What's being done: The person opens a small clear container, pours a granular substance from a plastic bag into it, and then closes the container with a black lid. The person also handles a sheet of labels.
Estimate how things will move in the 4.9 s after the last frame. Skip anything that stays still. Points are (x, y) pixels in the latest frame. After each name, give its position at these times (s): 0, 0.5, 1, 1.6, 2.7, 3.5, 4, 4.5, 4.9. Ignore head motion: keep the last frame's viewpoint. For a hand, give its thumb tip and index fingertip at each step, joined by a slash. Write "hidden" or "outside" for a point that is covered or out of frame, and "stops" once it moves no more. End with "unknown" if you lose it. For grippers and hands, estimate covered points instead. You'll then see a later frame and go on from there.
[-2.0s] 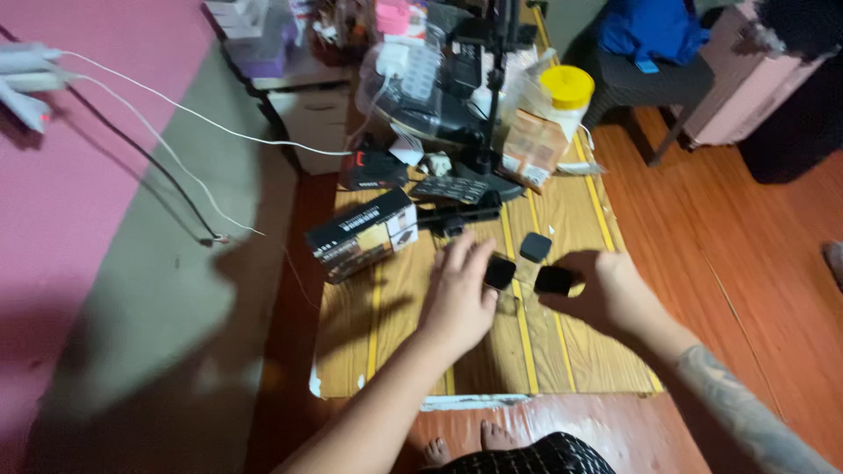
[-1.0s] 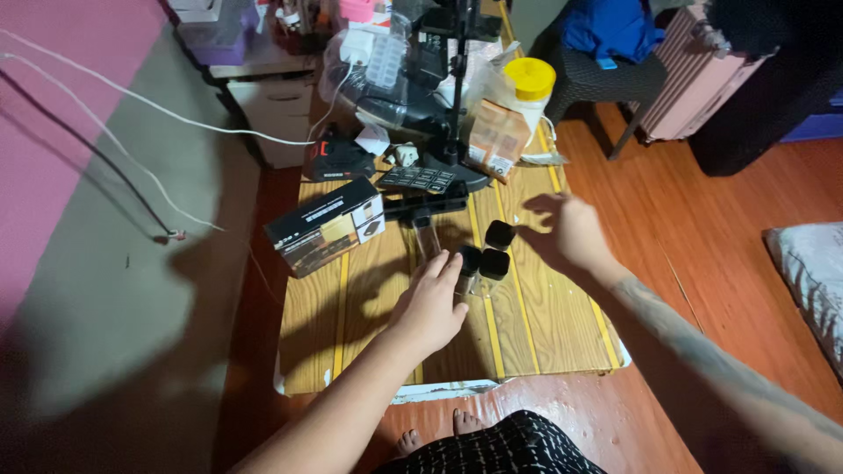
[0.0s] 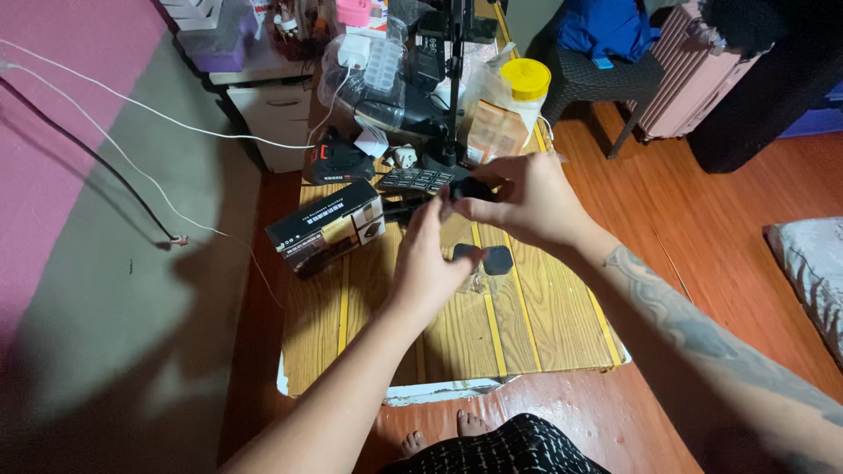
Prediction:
small clear jar with black lid: (466, 198) (455, 192) (477, 217) (531, 162) (486, 234) stops
small clear square jar: (421, 224) (421, 224) (421, 224) hidden (412, 234) (439, 234) (432, 252) (422, 267) (423, 271)
black square lid: (420, 216) (420, 216) (420, 216) hidden (411, 196) (451, 205) (441, 224) (424, 241) (426, 243)
left hand: (482, 249)/(442, 185) (468, 221)/(450, 188) (487, 253)/(468, 218) (439, 193)/(421, 188) (441, 235)/(431, 221) (469, 264)/(454, 216) (459, 286)/(442, 236) (452, 301)/(440, 244) (453, 302)/(443, 249)
right hand: (471, 211)/(479, 186) (473, 170)/(469, 159) (484, 228)/(482, 187) (538, 176)/(545, 153) (465, 179)/(446, 157) (484, 151)/(454, 161) (449, 237)/(431, 194) (455, 213)/(428, 198) (457, 240)/(423, 205)

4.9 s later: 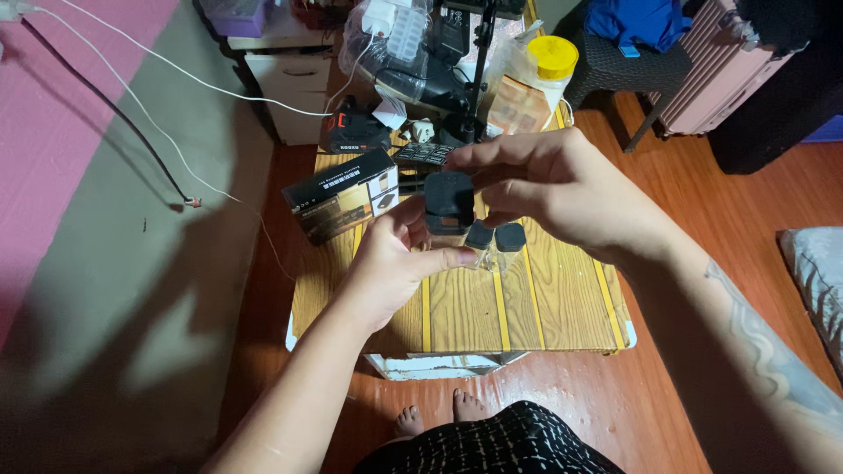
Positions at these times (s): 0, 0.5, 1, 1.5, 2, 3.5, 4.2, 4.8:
small clear square jar: (447, 224) (441, 214) (444, 218) (452, 214) (495, 216) (462, 162) (442, 250) (447, 250)
black square lid: (449, 199) (458, 197) (473, 202) (480, 201) (503, 180) (560, 214) (531, 272) (532, 262)
left hand: (471, 262)/(463, 210) (463, 246)/(457, 198) (458, 235)/(454, 190) (481, 242)/(460, 205) (508, 244)/(493, 231) (492, 169)/(467, 145) (456, 266)/(447, 235) (460, 260)/(451, 230)
right hand: (483, 194)/(450, 159) (462, 231)/(452, 145) (457, 200)/(470, 207) (476, 205)/(475, 184) (508, 159)/(520, 179) (556, 173)/(543, 206) (524, 277)/(540, 259) (531, 264)/(545, 254)

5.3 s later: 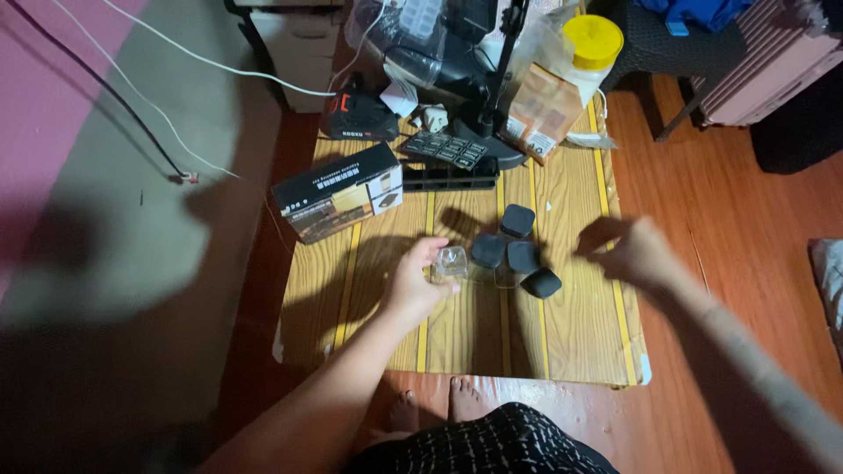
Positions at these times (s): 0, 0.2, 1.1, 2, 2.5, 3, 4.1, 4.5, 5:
small clear square jar: (448, 265) (453, 264) (452, 265) (452, 265) hidden hidden (438, 294) (433, 301) (433, 301)
clear plastic bag of tan granules: (543, 50) (543, 50) (536, 40) (480, 145) (422, 254) (393, 290) (388, 275) (395, 258) (406, 253)
left hand: (459, 288)/(445, 243) (458, 291)/(442, 240) (443, 279)/(426, 227) (409, 211)/(400, 175) (443, 304)/(433, 241) (404, 323)/(392, 276) (386, 308)/(382, 263) (383, 293)/(392, 245) (384, 286)/(399, 242)
right hand: (585, 251)/(581, 239) (608, 75)/(617, 92) (554, 34)/(563, 31) unknown

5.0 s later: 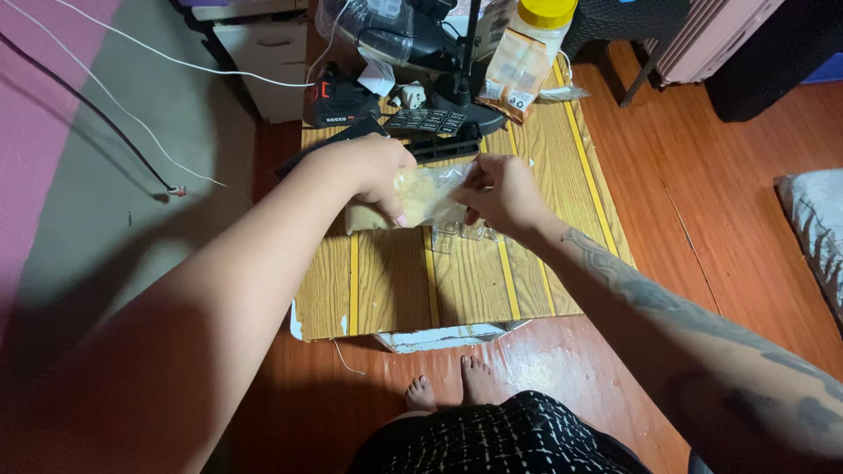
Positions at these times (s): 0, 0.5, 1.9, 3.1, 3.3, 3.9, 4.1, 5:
small clear square jar: (444, 238) (444, 238) (444, 238) (444, 238) (444, 238) (443, 239) (443, 232) (465, 181)
clear plastic bag of tan granules: (411, 198) (415, 196) (418, 192) (413, 196) (410, 197) (409, 197) (411, 179) (413, 76)
left hand: (395, 229)/(403, 190) (391, 225)/(404, 175) (390, 214)/(409, 177) (385, 219)/(404, 169) (385, 220)/(400, 174) (389, 223)/(400, 170) (392, 204)/(394, 157) (415, 86)/(390, 48)
right hand: (456, 196)/(468, 194) (460, 196)/(469, 195) (449, 211)/(453, 202) (465, 221)/(479, 198) (456, 246)/(465, 206) (436, 243)/(448, 238) (443, 231)/(460, 223) (466, 174)/(479, 150)

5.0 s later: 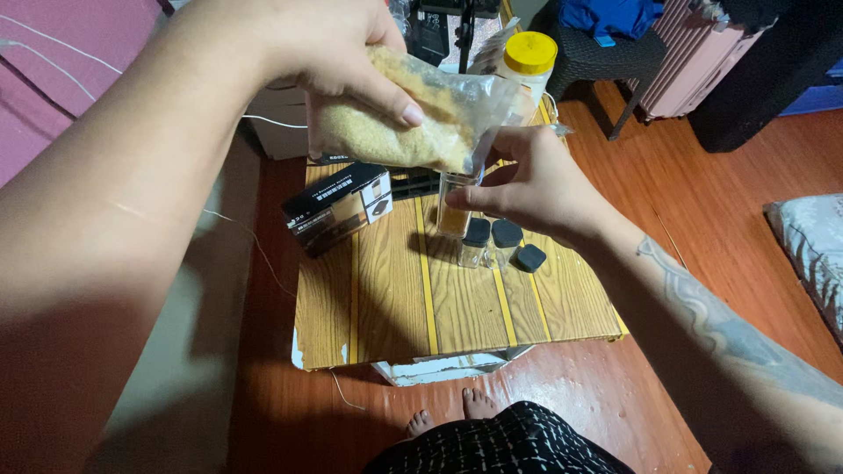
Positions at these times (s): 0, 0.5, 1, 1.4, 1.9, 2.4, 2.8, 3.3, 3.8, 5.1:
small clear square jar: (456, 207) (458, 206) (457, 219) (458, 222) (458, 234) (477, 235) (472, 243) (460, 247) (465, 253) (444, 284)
clear plastic bag of tan granules: (408, 118) (407, 117) (400, 138) (400, 148) (394, 165) (392, 179) (391, 179) (386, 170) (396, 179) (420, 250)
left hand: (410, 126)/(389, 96) (405, 133)/(383, 92) (398, 148)/(401, 110) (406, 146)/(395, 123) (413, 150)/(387, 141) (403, 158)/(394, 162) (407, 151)/(379, 166) (421, 166)/(400, 136) (378, 219)/(406, 165) (393, 280)/(418, 233)
right hand: (457, 201)/(469, 180) (458, 198)/(465, 174) (459, 208)/(456, 179) (456, 216)/(457, 187) (454, 216)/(452, 188) (485, 189)/(457, 173) (478, 174)/(467, 179) (471, 180)/(459, 184) (472, 184)/(460, 186) (455, 272)/(459, 253)

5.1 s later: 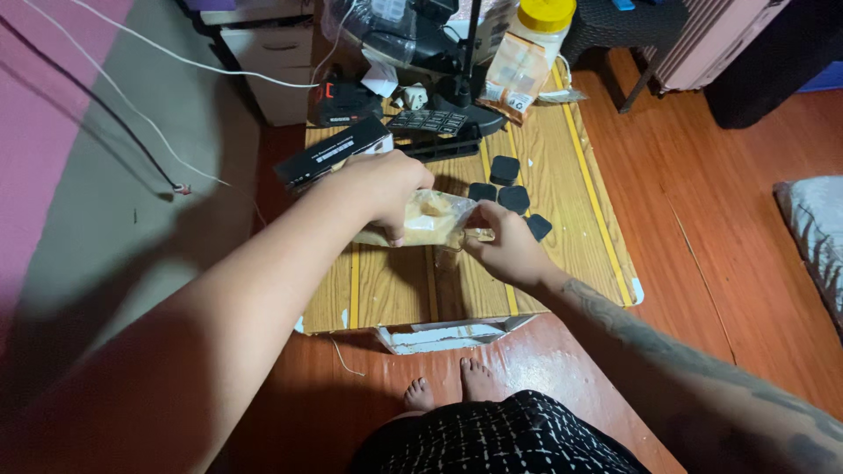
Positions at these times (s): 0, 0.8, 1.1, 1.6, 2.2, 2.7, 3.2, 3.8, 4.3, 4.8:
clear plastic bag of tan granules: (421, 220) (426, 216) (427, 218) (427, 209) (430, 211) (433, 214) (424, 209) (429, 192) (430, 183) (424, 186)
left hand: (393, 250)/(419, 202) (386, 240)/(417, 196) (385, 238)/(417, 199) (388, 233)/(416, 191) (384, 235)/(412, 198) (389, 236)/(416, 201) (397, 225)/(433, 167) (437, 164)/(414, 130) (428, 185)/(417, 159) (424, 202)/(410, 172)
right hand: (457, 243)/(461, 223) (458, 229)/(467, 208) (455, 231)/(458, 195) (456, 230)/(465, 183) (457, 221)/(453, 200) (453, 230)/(450, 208) (456, 228)/(455, 220) (461, 219)/(459, 214) stops

